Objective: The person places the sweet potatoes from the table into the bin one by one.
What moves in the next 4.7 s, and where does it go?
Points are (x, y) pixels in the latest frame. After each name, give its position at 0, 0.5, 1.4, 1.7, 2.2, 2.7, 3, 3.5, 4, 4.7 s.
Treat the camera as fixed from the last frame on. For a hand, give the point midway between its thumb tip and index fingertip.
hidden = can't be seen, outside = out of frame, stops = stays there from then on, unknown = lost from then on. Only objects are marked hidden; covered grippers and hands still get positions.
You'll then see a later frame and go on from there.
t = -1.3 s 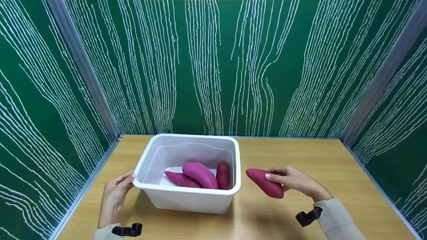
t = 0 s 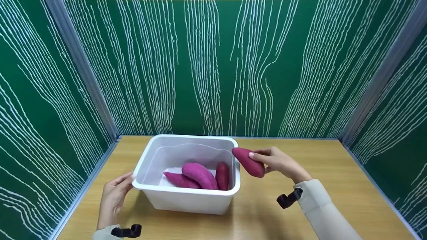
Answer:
tapered dark red sweet potato: (249, 163) (240, 157) (231, 150) (230, 149) (228, 147) (227, 147) (227, 146) (227, 145) (220, 175) (220, 175)
right hand: (257, 155) (249, 151) (239, 143) (238, 142) (237, 140) (236, 140) (236, 140) (236, 138) (237, 138) (240, 140)

